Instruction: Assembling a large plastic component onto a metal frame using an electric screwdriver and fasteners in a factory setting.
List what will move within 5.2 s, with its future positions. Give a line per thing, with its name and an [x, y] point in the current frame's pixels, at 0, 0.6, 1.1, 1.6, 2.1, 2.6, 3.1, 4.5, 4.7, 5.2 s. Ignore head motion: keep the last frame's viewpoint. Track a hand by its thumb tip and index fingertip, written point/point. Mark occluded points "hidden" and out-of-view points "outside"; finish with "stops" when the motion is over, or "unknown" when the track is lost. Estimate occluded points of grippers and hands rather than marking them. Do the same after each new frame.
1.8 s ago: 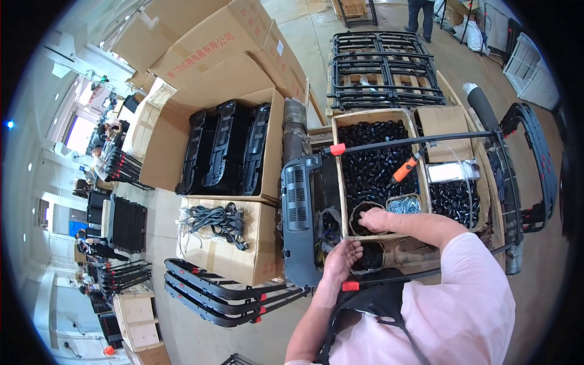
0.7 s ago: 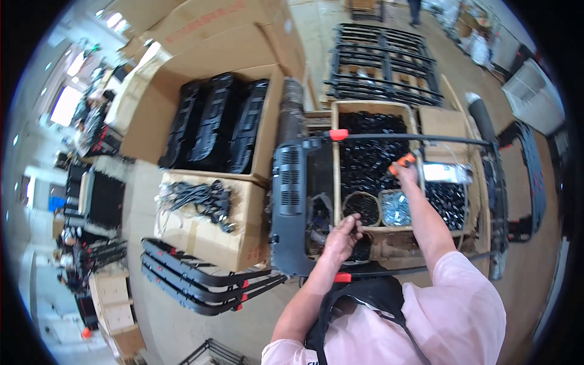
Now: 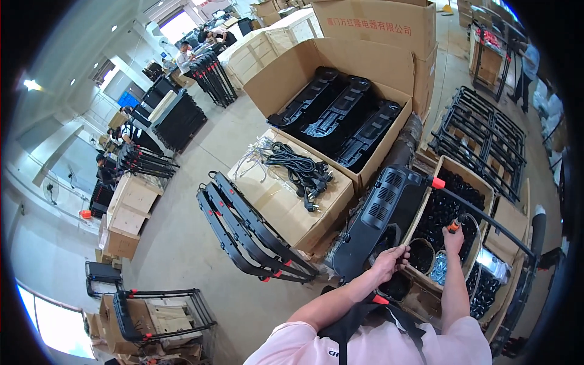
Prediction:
orange electric screwdriver: [454, 226] [446, 224] [439, 216] [425, 190] [407, 171] [396, 163] [397, 160] [409, 192] [404, 184] [397, 174]
handful of small black screws: [400, 260] [403, 230] [401, 225] [402, 237] [391, 236] hidden hidden [389, 230] [388, 237] [383, 242]
left hand: [402, 245]/[408, 248] [400, 214]/[408, 217] [400, 210]/[408, 211] [398, 219]/[409, 223] [393, 222]/[400, 226] [388, 220]/[390, 224] [382, 221]/[387, 227] [384, 214]/[395, 214] [388, 223]/[398, 224] [384, 229]/[388, 233]
right hand: [444, 228]/[456, 220] [435, 223]/[445, 209] [426, 215]/[437, 203] [410, 190]/[420, 178] [392, 175]/[401, 162] [383, 171]/[388, 160] [384, 170]/[389, 158] [393, 192]/[404, 178] [390, 186]/[400, 173] [383, 181]/[389, 170]

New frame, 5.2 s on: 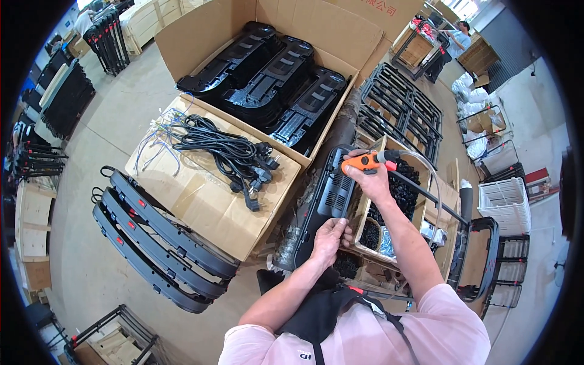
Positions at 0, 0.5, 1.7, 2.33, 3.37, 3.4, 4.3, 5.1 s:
orange electric screwdriver: [363, 162] [358, 165] [365, 232] [341, 234] [362, 255] [361, 255] [332, 253] [415, 300]
handful of small black screws: [343, 233] [338, 238] [329, 250] [324, 263] [316, 257] [315, 257] [316, 256] [345, 246]
left hand: [343, 220]/[346, 223] [335, 222]/[343, 224] [321, 237]/[332, 236] [322, 250]/[330, 248] [305, 242]/[316, 242] [305, 243]/[316, 243] [309, 246]/[319, 242] [340, 232]/[353, 234]
right hand: [347, 169]/[352, 156] [343, 175]/[348, 158] [348, 238]/[353, 214] [328, 239]/[329, 219] [347, 259]/[350, 234] [347, 259]/[350, 234] [321, 257]/[320, 238] [404, 303]/[411, 287]

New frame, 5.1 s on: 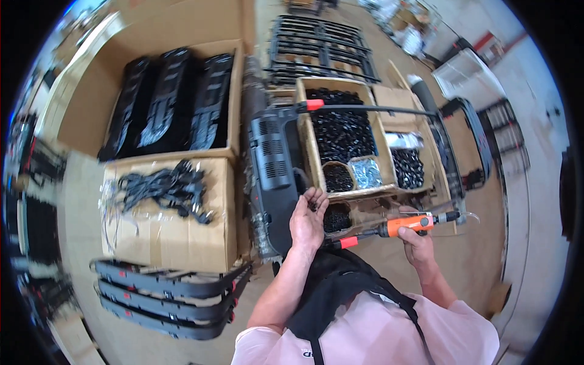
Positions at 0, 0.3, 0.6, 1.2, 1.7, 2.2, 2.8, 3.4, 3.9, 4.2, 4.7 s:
orange electric screwdriver: [410, 224] [429, 258] [410, 251] [364, 210] [367, 213] stops
metal frame with vented plastic housing: [276, 182] [276, 182] [276, 182] [270, 184] [265, 187] [270, 188] [260, 185] hidden [167, 302] [196, 303] [193, 293]
left hand: [299, 196]/[314, 190] [325, 168]/[333, 167] [357, 218]/[349, 216] [357, 226]/[338, 239] [355, 226]/[339, 239] [369, 228]/[363, 225] [337, 242]/[344, 240] outside outside/[140, 364] [151, 331]/[146, 327] [145, 308]/[139, 302]
right hand: [401, 232]/[403, 210] [419, 263]/[422, 249] [403, 250]/[402, 245] [363, 207]/[357, 210] [395, 240]/[388, 239] [354, 106]/[355, 103] [372, 84]/[372, 81] [551, 238]/[525, 175] [293, 348]/[287, 342] [276, 329]/[267, 325] [261, 318]/[253, 312]

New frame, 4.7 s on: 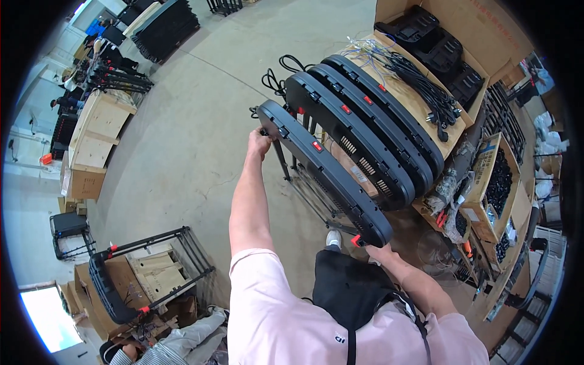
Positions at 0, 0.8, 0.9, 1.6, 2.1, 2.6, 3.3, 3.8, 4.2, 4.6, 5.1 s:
metal frame with vented plastic housing: [324, 173] [335, 170] stops
bare black metal frame with red clips: hidden hidden hidden [540, 299] [538, 291] [538, 288] [525, 305] [506, 340] [497, 352] [483, 346] [534, 306]
left hand: [277, 137]/[275, 128] [335, 241]/[329, 241] [339, 240]/[333, 240] [383, 238]/[377, 242] [416, 245]/[405, 246] [420, 246]/[408, 240] [458, 254]/[454, 243] [497, 321]/[494, 318] [482, 350]/[479, 349] [478, 350]/[475, 347] [524, 267]/[522, 265]
right hand: [366, 243]/[364, 234] [396, 274]/[400, 276] [397, 279]/[400, 280] [503, 304]/[501, 303] [525, 303]/[523, 305] [529, 300]/[525, 300] [519, 321]/[515, 319] [488, 350]/[483, 346] [427, 352]/[426, 345] [445, 337]/[446, 329] [478, 354]/[480, 346]

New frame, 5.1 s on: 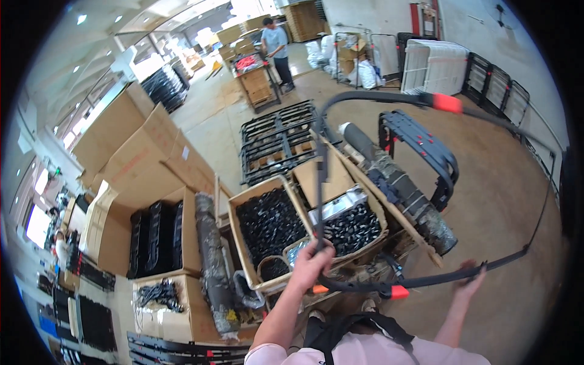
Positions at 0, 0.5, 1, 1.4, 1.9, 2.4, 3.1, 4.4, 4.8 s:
bare black metal frame with red clips: [433, 187] [313, 228] [318, 254] [316, 253] [318, 248] stops
black pneumatic drill: [393, 265] [393, 265] [393, 265] [393, 265] [395, 268] [456, 220] [452, 211] [454, 214] [429, 176]
left hand: [329, 252]/[330, 250] [225, 296]/[226, 302] [218, 308]/[212, 307] [210, 302]/[200, 299] [356, 241]/[356, 240] [452, 204]/[456, 210] [452, 201]/[453, 206] [457, 203]/[458, 209] [432, 162]/[434, 170]
right hand: [485, 266]/[475, 262] [434, 223]/[432, 227] [397, 265]/[395, 258] [388, 264]/[395, 254] [399, 274]/[402, 272] [454, 234]/[457, 237] [451, 223]/[454, 230] [451, 230]/[453, 231] [430, 187]/[434, 193]

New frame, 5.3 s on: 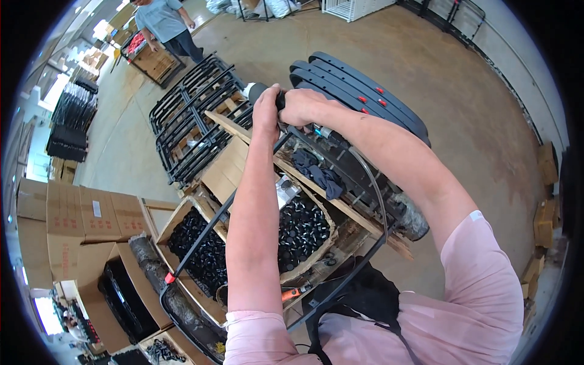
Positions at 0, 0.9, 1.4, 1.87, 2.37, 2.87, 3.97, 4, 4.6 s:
black pneumatic drill: [282, 101] [284, 104] [280, 103] [253, 176] [214, 301] [205, 296] [202, 295] [202, 295] [201, 290]
left hand: [278, 84]/[289, 89] [276, 91]/[284, 95] [269, 95]/[265, 103] [234, 218]/[252, 216] [209, 291]/[217, 290] [198, 287]/[205, 288] [197, 286]/[205, 288] [197, 286]/[205, 287] [196, 282]/[202, 285]
right hand: [297, 120]/[299, 121] [295, 120]/[301, 124] [292, 120]/[297, 120] [267, 195]/[261, 175] [235, 307]/[218, 295] [220, 303]/[209, 291] [219, 300]/[208, 290] [219, 300]/[208, 289] [217, 296]/[202, 280]

